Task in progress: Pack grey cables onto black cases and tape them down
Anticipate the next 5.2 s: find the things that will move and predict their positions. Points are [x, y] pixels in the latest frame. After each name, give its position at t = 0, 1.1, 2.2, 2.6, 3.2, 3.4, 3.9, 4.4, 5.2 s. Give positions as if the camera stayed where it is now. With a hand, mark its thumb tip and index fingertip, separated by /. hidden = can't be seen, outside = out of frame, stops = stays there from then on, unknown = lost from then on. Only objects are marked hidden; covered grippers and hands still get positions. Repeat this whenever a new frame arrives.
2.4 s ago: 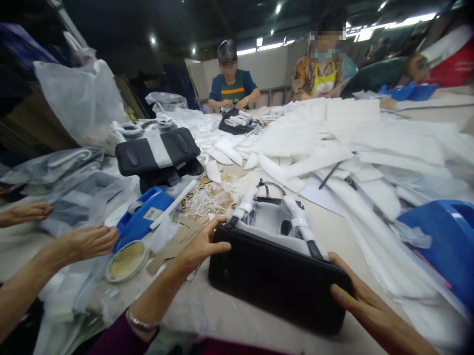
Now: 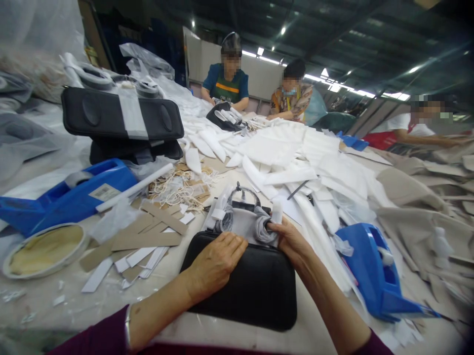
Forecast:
black case with wrapped handles and grey coils: [241, 268] [239, 259] [243, 256] [245, 248] [248, 236] [251, 235] [242, 230] [248, 252] [247, 249]
small clear plastic sleeve: hidden hidden hidden [189, 196] [206, 187] stops
left hand: [229, 258]/[250, 245] [221, 210]/[221, 207] unknown
right hand: [268, 225]/[268, 216] [240, 245]/[231, 241] [249, 192]/[239, 188] [218, 186]/[214, 193] [216, 177]/[211, 176] [216, 173]/[212, 172] [225, 117]/[225, 117] [294, 129]/[296, 122] [258, 203]/[257, 201]

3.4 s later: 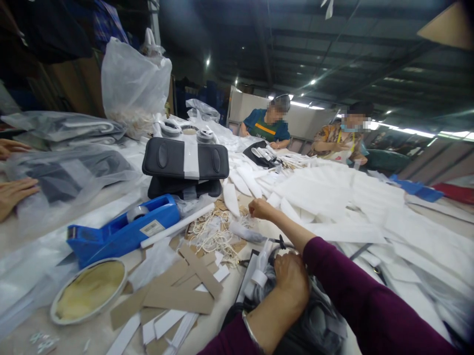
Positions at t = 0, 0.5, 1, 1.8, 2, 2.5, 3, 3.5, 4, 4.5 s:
black case with wrapped handles and grey coils: [304, 320] [290, 306] [303, 353] [300, 346] [295, 341] outside outside outside [296, 354] [301, 352]
left hand: [300, 267]/[301, 265] [297, 270]/[300, 268] [298, 265]/[302, 266] [302, 268]/[303, 266] [306, 272]/[303, 268] [304, 259]/[306, 262] [307, 258]/[308, 263] [308, 254]/[308, 256] [309, 265]/[308, 263] [311, 269]/[310, 268]
right hand: [256, 214]/[252, 213] [276, 163]/[277, 163] [372, 188]/[374, 180] [315, 272]/[311, 267] [314, 275]/[311, 269] [322, 257]/[314, 256] [313, 258]/[305, 253] [313, 253]/[307, 253] [317, 259]/[312, 263] [315, 260]/[310, 264]

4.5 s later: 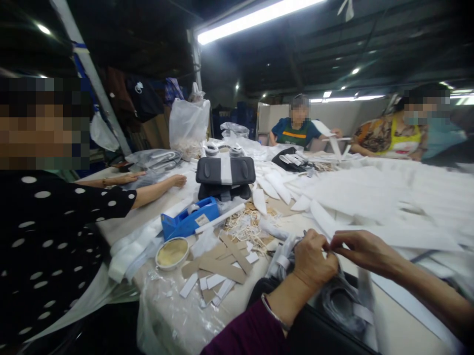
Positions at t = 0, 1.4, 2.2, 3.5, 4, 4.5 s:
black case with wrapped handles and grey coils: [318, 320] [330, 342] [325, 332] [323, 352] [322, 354] [323, 347]
small brown cardboard tag: hidden hidden [330, 240] [392, 266] [418, 280] hidden
left hand: [328, 254]/[327, 253] [331, 248]/[330, 243] [312, 230]/[308, 226] [332, 254]/[340, 255] [328, 265]/[350, 271] [323, 252]/[340, 257]
right hand: [335, 249]/[330, 252] [355, 234]/[344, 228] [338, 250]/[339, 251] [384, 264]/[374, 260] [405, 276]/[399, 275] [387, 339]/[369, 308]

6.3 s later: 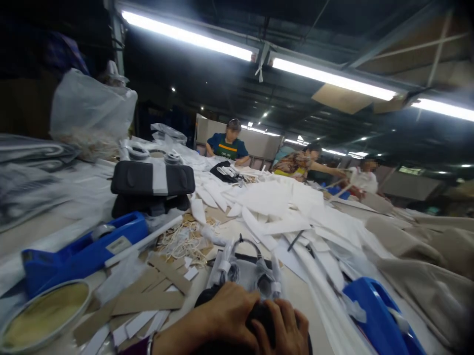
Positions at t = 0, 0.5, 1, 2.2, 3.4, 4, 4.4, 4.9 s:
black case with wrapped handles and grey coils: [248, 311] [227, 299] [226, 309] [252, 313] [253, 317] [255, 323] [249, 329] [248, 330]
long white foam tube: [144, 242] [144, 242] [144, 242] [334, 339] [311, 332] [294, 320] hidden hidden
left hand: outside/[254, 315] [255, 329]/[255, 317] [260, 336]/[254, 317] [258, 335]/[262, 315] [259, 329]/[263, 319] [260, 330]/[260, 313] [261, 316]/[261, 311] [259, 317]/[258, 308]
right hand: [257, 321]/[264, 304] [246, 266]/[243, 266] [170, 221]/[170, 223] outside/[376, 354] [314, 326]/[306, 324] [295, 326]/[289, 314] [300, 302]/[289, 301] [257, 280]/[256, 284]

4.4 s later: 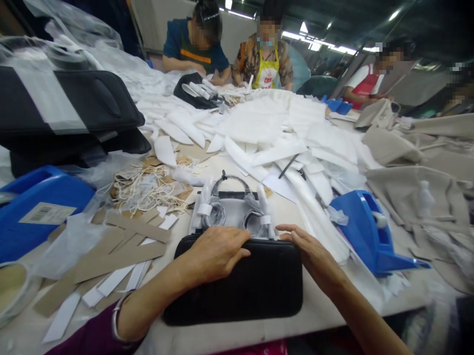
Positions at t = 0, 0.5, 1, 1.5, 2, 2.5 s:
black case with wrapped handles and grey coils: [236, 264] [235, 264] [232, 268] [237, 265] [236, 258] [240, 254]
left hand: [248, 252]/[248, 245] [246, 252]/[246, 243] [231, 237]/[239, 239] [237, 194]/[239, 195] [235, 194]/[238, 195] [234, 192]/[238, 194]
right hand: [291, 232]/[278, 229] [243, 218]/[243, 221] [249, 253]/[235, 240] [252, 267]/[232, 255] unknown

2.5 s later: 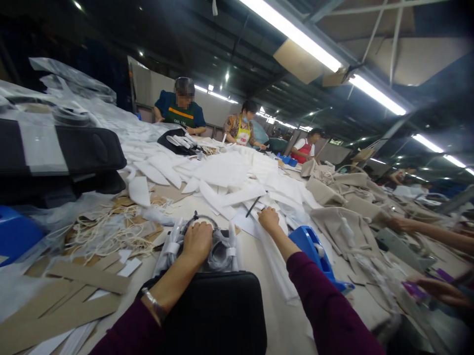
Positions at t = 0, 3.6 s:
left hand: [206, 231]/[209, 233] [200, 220]/[200, 224]

